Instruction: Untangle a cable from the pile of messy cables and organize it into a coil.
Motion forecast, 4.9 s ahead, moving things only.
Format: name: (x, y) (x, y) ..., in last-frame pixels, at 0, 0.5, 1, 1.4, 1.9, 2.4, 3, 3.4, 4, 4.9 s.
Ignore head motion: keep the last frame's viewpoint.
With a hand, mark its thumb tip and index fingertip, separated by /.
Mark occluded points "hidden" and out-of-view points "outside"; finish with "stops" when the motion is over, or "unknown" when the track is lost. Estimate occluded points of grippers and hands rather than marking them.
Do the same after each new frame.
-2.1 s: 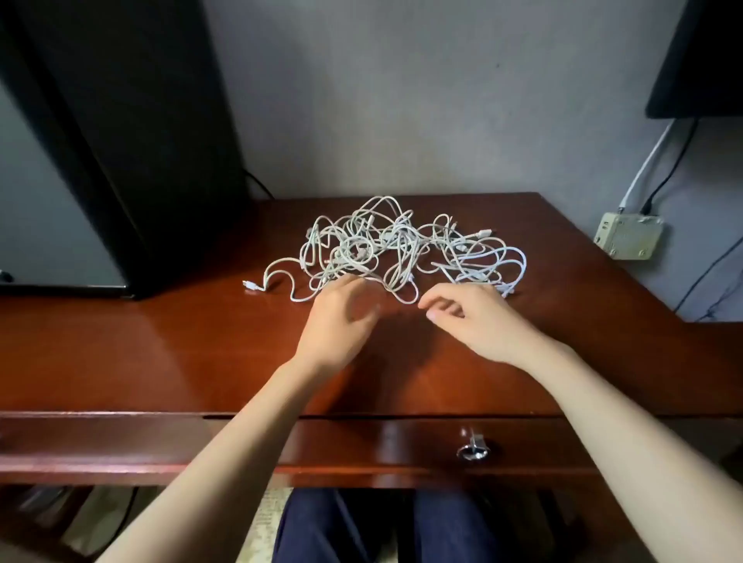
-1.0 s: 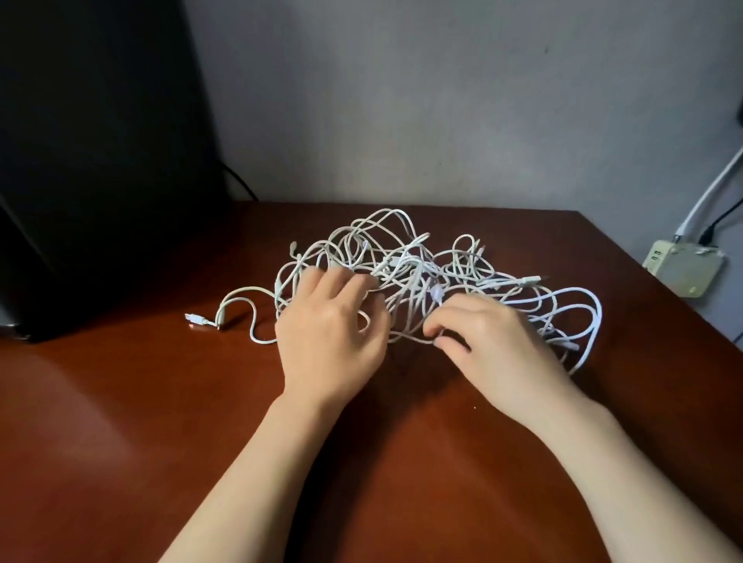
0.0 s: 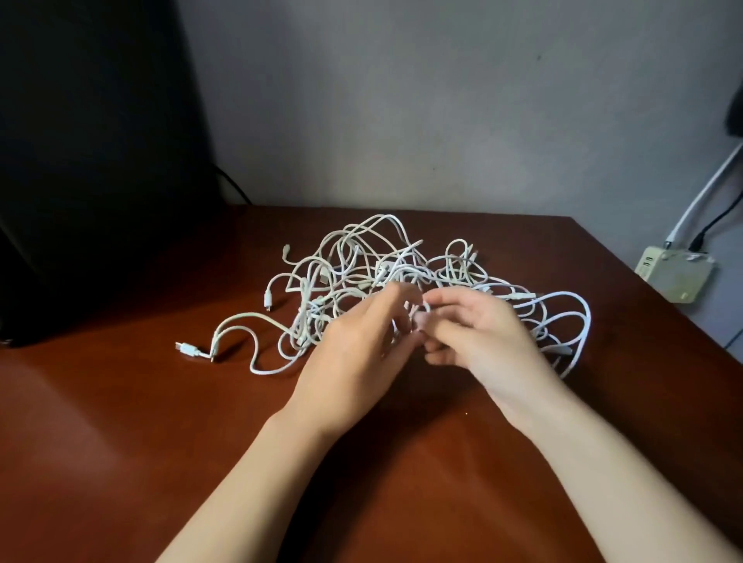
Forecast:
white USB cable: (420, 313) (446, 262) (395, 292) (403, 292) (477, 274) (444, 261) (409, 274) (361, 272) (398, 325) (372, 331)
left hand: (417, 333)/(420, 302) (358, 297)/(354, 305) (405, 329)/(407, 331) (392, 333)/(395, 337) (363, 301)/(344, 320) (398, 316)/(384, 322) (404, 321)/(399, 275) (350, 276)/(365, 263) (387, 298)/(382, 255) (335, 271)/(347, 286)
right hand: (413, 314)/(411, 301) (535, 240)/(532, 229) (416, 297)/(418, 296) (401, 320)/(432, 339) (537, 239)/(519, 268) (427, 282)/(428, 289) (449, 282)/(431, 261) (386, 323)/(370, 280) (414, 289)/(442, 254) (417, 286)/(419, 276)

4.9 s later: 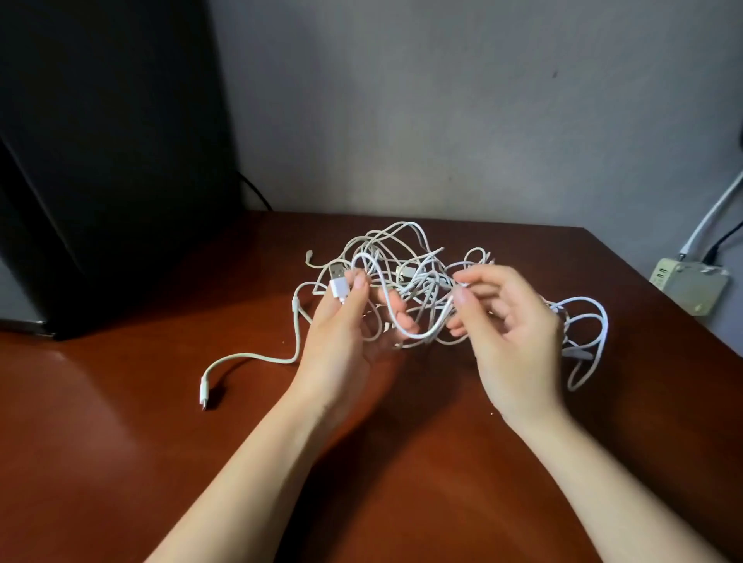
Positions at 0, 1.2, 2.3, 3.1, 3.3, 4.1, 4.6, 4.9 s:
white USB cable: (406, 330) (454, 353) (374, 316) (435, 340) (438, 344) (435, 343) (436, 337) (450, 309)
left hand: (370, 273)/(381, 287) (455, 325)/(457, 344) (379, 272)/(392, 267) (487, 370)/(484, 355) (444, 301)/(469, 362) (437, 302)/(453, 382) (439, 303)/(442, 349) (463, 318)/(461, 317)
right hand: (449, 288)/(454, 278) (455, 304)/(460, 334) (411, 352)/(406, 349) (435, 322)/(442, 317) (453, 306)/(454, 312) (431, 317)/(433, 323) (432, 320)/(436, 324) (467, 293)/(470, 299)

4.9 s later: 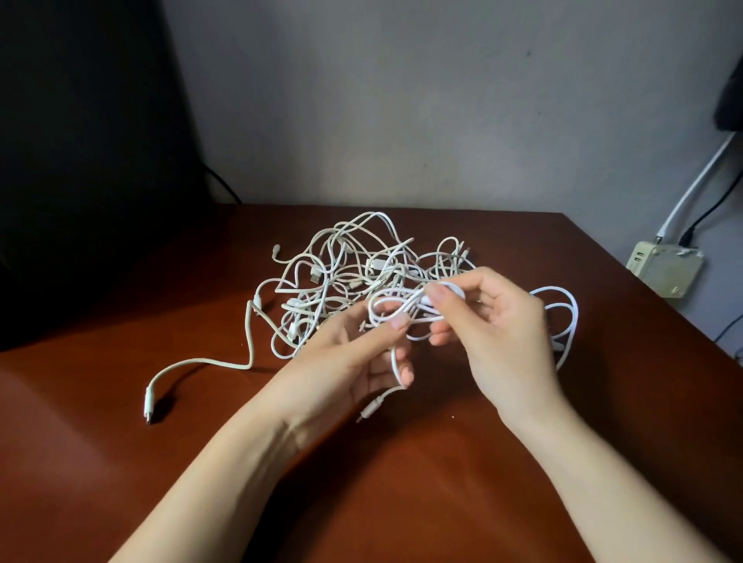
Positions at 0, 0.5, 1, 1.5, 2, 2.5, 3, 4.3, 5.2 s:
white USB cable: (409, 305) (416, 315) (422, 320) (439, 289) (414, 342) (421, 310) (412, 302) (400, 319) (402, 317)
left hand: (420, 315)/(422, 313) (380, 290)/(375, 327) (383, 296)/(379, 339) (435, 338)/(447, 365) (404, 334)/(418, 344) (403, 313)/(407, 300) (432, 353)/(413, 322) (414, 332)/(405, 288) (414, 324)/(424, 306)
right hand: (427, 288)/(429, 295) (428, 297)/(435, 308) (442, 297)/(452, 305) (464, 269)/(465, 281) (432, 313)/(440, 325) (434, 293)/(442, 307) (442, 288)/(436, 288) (409, 310)/(415, 318) (405, 309)/(417, 303)

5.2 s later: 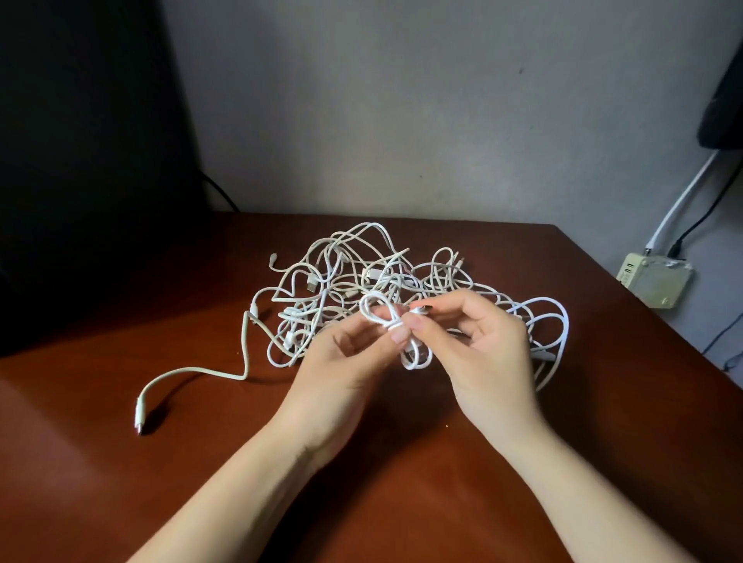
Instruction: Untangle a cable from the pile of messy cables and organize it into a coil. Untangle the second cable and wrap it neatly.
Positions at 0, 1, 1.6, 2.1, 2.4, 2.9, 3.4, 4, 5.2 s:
white USB cable: (397, 326) (392, 312) (405, 338) (409, 327) (409, 333) (414, 318) (357, 326) (114, 336) (128, 339)
off-white charging cable: (243, 376) (243, 376) (243, 376) (243, 376) (243, 376) (243, 376) (243, 376) (243, 376) (240, 335)
left hand: (408, 333)/(418, 316) (391, 325)/(408, 314) (405, 347)/(425, 294) (416, 340)/(399, 275) (428, 341)/(407, 288) (377, 324)/(405, 309) (351, 359)/(335, 347) (118, 341)/(105, 340) (290, 310)/(287, 277)
right hand: (399, 319)/(411, 313) (389, 337)/(404, 321) (413, 331)/(417, 310) (417, 311)/(419, 286) (417, 313)/(415, 307) (436, 303)/(432, 287) (401, 310)/(399, 287) (206, 350)/(183, 359) (325, 389)/(308, 326)

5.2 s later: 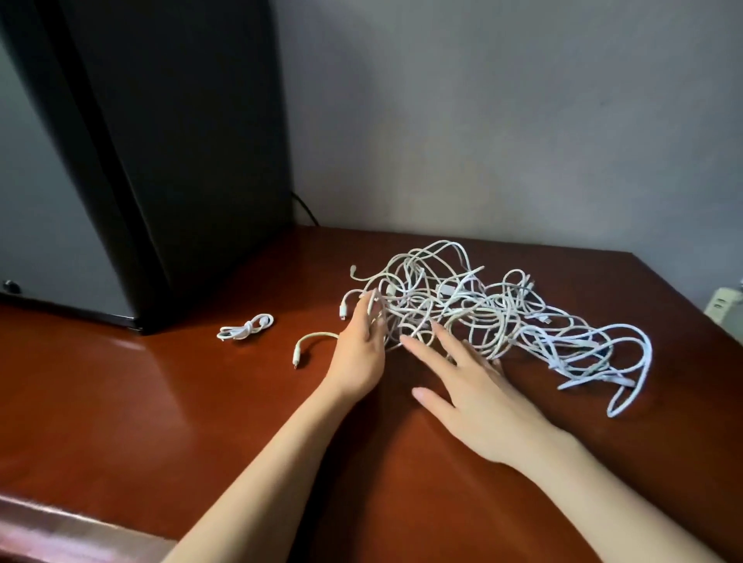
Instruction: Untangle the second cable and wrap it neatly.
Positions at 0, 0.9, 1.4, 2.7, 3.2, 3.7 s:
off-white charging cable: (327, 334) (410, 276) (422, 294) (455, 350) (455, 327) (454, 305)
tangled pile of white cables: (476, 308) (495, 279) (512, 290) (519, 291) stops
left hand: (380, 316)/(377, 287) (408, 274)/(423, 252) (447, 301)/(447, 291) (459, 322)/(455, 308) unknown
right hand: (411, 387)/(400, 330) (455, 324)/(450, 278) (472, 328)/(470, 316) (482, 319)/(472, 329) (482, 329)/(475, 318) (501, 313)/(487, 310)

